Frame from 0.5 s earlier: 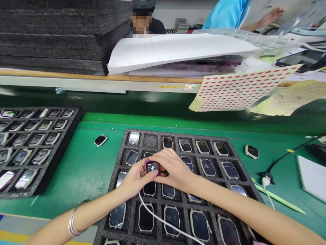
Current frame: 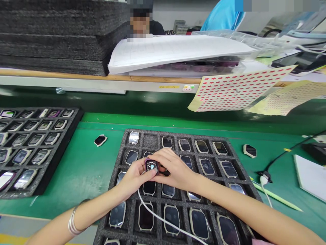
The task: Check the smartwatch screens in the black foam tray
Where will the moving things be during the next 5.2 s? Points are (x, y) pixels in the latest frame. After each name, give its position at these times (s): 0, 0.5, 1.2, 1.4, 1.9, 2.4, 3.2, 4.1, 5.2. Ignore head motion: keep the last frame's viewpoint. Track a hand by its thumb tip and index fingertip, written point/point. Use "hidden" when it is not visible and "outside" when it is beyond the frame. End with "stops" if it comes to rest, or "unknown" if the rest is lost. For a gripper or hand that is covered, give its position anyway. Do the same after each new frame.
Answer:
black charging puck with white cable: hidden hidden (151, 164) (152, 166) (152, 167) hidden hidden hidden (169, 170)
purple smartwatch: (151, 166) (151, 166) (151, 140) stops
silver smartwatch: (167, 142) (167, 142) (168, 142) (168, 143) (164, 166) (158, 171) (154, 172) (155, 174) (166, 145)
left hand: (160, 168)/(160, 164) (160, 169)/(160, 165) (159, 168)/(160, 163) (160, 171)/(161, 166) (164, 180)/(163, 168) (163, 179)/(163, 165) (162, 176)/(160, 172) (163, 178)/(163, 169) (180, 185)/(179, 170)
right hand: (151, 177)/(147, 158) (151, 177)/(148, 159) (150, 145)/(150, 133) (164, 148)/(162, 140) (161, 172)/(161, 157) (161, 179)/(154, 166) (154, 180)/(151, 166) (156, 184)/(152, 168) (186, 151)/(183, 141)

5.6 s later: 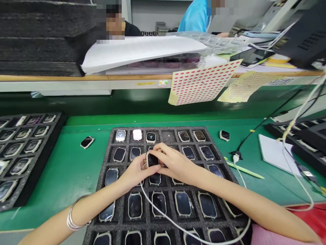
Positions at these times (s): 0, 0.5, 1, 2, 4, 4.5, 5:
silver smartwatch: (152, 160) (150, 159) (151, 161) (152, 167) (151, 165) (154, 166) (157, 163)
left hand: (161, 166)/(161, 158) (157, 161)/(158, 160) (158, 162)/(159, 163) (154, 166)/(160, 176) (155, 166)/(154, 166) (159, 172)/(156, 166) (161, 172)/(159, 166)
right hand: (154, 167)/(149, 157) (150, 169)/(147, 154) (153, 140)/(150, 132) (158, 166)/(147, 157) (175, 231)/(163, 227) (156, 174)/(151, 157) (156, 173)/(153, 156)

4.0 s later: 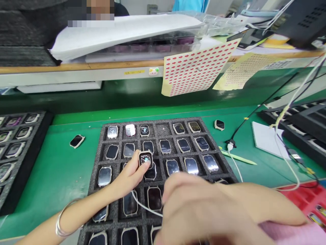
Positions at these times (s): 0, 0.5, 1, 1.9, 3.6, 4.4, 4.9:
silver smartwatch: (146, 160) (148, 161) (152, 158) (148, 160) (160, 139) (164, 131) (164, 131)
silver smartwatch: (179, 128) (179, 128) (179, 128) (179, 128) hidden (183, 127) (168, 163)
left hand: (150, 161)/(148, 160) (154, 166)/(151, 160) (155, 166)/(154, 160) (151, 162)/(150, 161) unknown
right hand: (167, 234)/(153, 234) (150, 169)/(144, 152) (150, 168)/(147, 150) (148, 168)/(143, 150) (157, 148)/(155, 134) (181, 131)/(181, 123) (168, 169)/(163, 154)

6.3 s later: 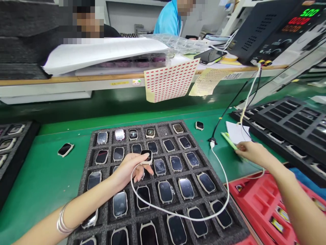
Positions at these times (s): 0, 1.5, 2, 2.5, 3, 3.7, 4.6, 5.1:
silver smartwatch: (146, 157) (149, 158) (145, 162) (145, 160) (145, 163) (145, 162) (164, 130) (164, 130)
left hand: (149, 152)/(151, 166) (156, 168)/(155, 161) (154, 164)/(151, 163) (154, 162)/(152, 160) (150, 168)/(152, 170) (150, 165)/(152, 162) (154, 167)/(155, 159) (154, 169)/(154, 160)

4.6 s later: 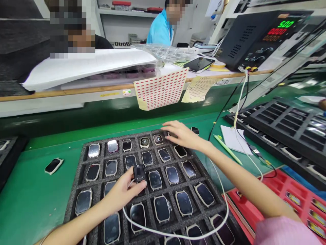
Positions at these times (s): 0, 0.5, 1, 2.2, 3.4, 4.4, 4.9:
silver smartwatch: (172, 134) (173, 133) (137, 172) (136, 179) (136, 191) (138, 176) (138, 177)
left hand: (147, 182)/(148, 171) (147, 184)/(147, 173) (146, 181)/(146, 172) (142, 180)/(142, 183) (142, 197)/(146, 199) (146, 185)/(146, 176) (146, 187)/(146, 177)
right hand: (167, 139)/(161, 131) (171, 139)/(168, 132) (140, 179)/(132, 167) (139, 194)/(131, 168) (146, 196)/(132, 186) (141, 183)/(132, 170) (140, 185)/(134, 171)

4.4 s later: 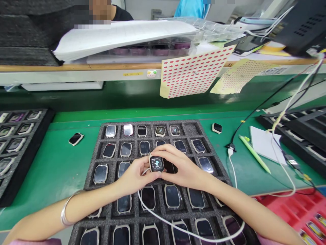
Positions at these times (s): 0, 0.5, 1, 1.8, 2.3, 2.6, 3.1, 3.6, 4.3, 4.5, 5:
silver smartwatch: (156, 164) (156, 165) (154, 165) (155, 173) (155, 169) (162, 161) (195, 130) (192, 129) stops
silver smartwatch: (199, 146) (199, 146) (199, 146) (199, 146) (199, 146) (199, 146) (199, 146) (200, 144) (154, 160) (153, 163) (155, 164)
left hand: (163, 173)/(163, 165) (162, 175)/(162, 166) (161, 170)/(158, 168) (159, 179)/(162, 180) (161, 173)/(162, 167) (162, 175)/(163, 161) (163, 172)/(161, 166) (158, 178)/(159, 168) (161, 169)/(159, 160) (159, 166)/(159, 160) (162, 169)/(157, 170)
right hand: (158, 171)/(150, 157) (156, 172)/(151, 158) (153, 173)/(149, 156) (163, 174)/(152, 162) (158, 180)/(150, 158) (163, 165)/(159, 148) (198, 135)/(191, 128) (199, 150)/(194, 141) (155, 169)/(150, 153) (154, 169)/(149, 156) (156, 169)/(151, 158)

